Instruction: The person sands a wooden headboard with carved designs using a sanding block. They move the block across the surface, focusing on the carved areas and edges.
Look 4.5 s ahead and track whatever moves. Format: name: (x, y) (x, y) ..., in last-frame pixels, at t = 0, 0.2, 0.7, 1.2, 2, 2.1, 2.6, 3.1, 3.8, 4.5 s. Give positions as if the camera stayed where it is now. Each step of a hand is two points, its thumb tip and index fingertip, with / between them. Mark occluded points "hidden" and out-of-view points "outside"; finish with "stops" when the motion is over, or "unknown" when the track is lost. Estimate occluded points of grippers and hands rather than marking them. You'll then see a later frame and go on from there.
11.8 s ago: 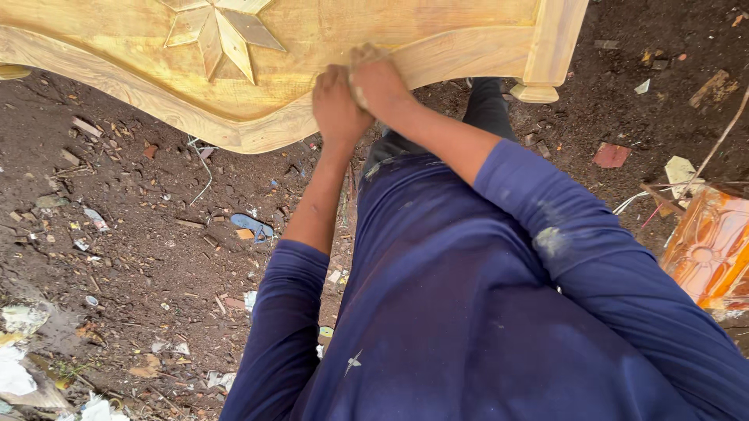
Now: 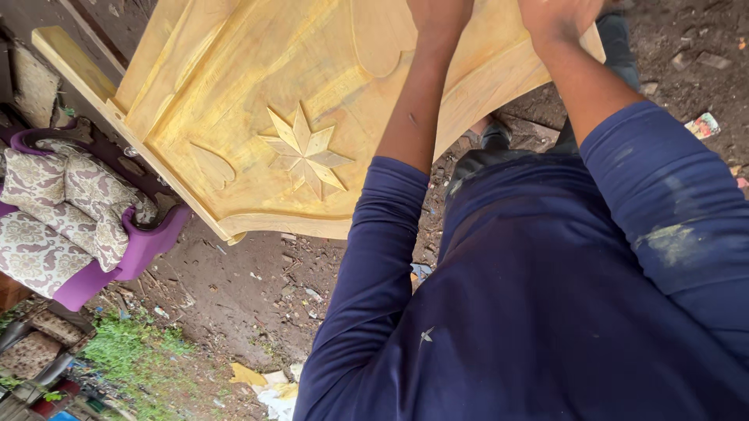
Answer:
pink rectangular sanding pad: hidden (460, 11) (451, 10) (453, 27) (440, 32) (445, 38) (443, 31) (458, 28) (455, 42) (450, 19)
right hand: (530, 20)/outside (524, 16)/outside (496, 41)/outside (449, 87)/(443, 50) (458, 80)/(454, 43) (459, 80)/(453, 45) (458, 81)/(436, 48) (468, 75)/(443, 32) (473, 94)/(447, 50) (465, 67)/(441, 37)

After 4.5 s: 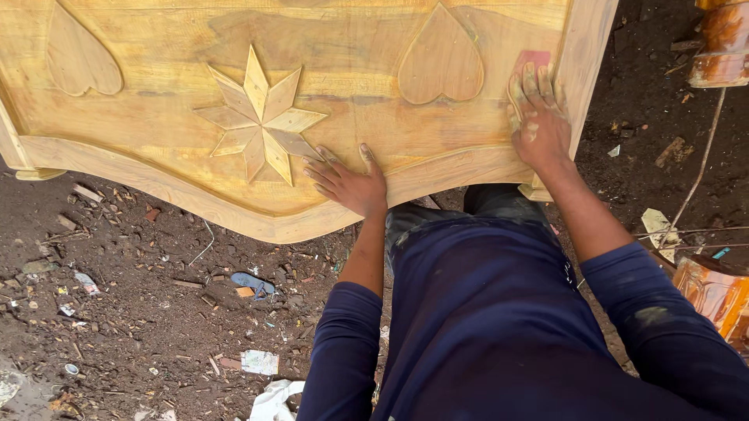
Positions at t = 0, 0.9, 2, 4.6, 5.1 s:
pink rectangular sanding pad: (532, 68) (551, 4) outside hidden hidden
right hand: (517, 113)/(516, 77) (534, 54)/(530, 17) (521, 22)/outside (520, 59)/(523, 44) (524, 39)/(519, 40)

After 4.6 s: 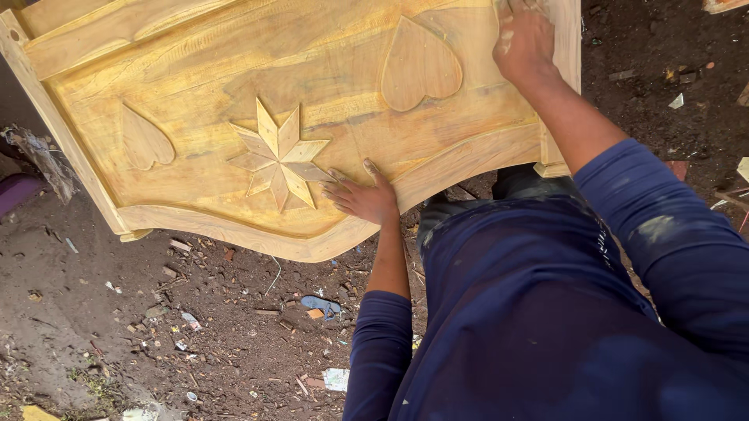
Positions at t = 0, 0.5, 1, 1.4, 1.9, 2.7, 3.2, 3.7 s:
right hand: (504, 35)/(504, 18) (498, 16)/(495, 18) (490, 5)/(492, 3) (507, 92)/(495, 59) (529, 62)/(543, 20) (472, 91)/(477, 72) (486, 85)/(495, 79) unknown

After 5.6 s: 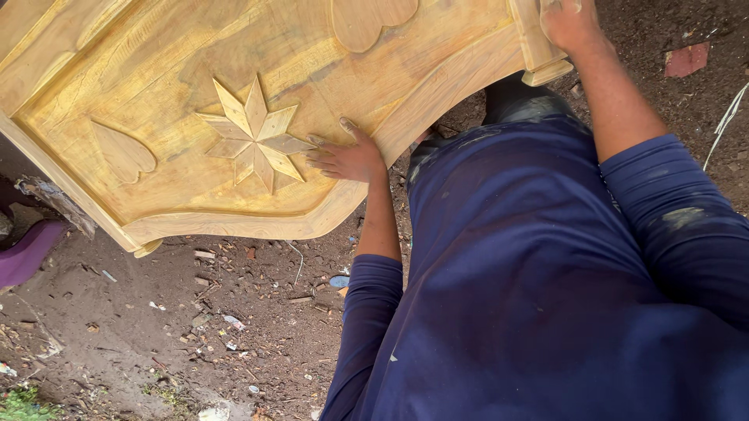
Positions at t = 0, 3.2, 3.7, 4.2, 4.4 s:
pink rectangular sanding pad: hidden (283, 32) (275, 58) (267, 82) (264, 92)
left hand: (343, 118)/(305, 138) (280, 183)/(281, 217) stops

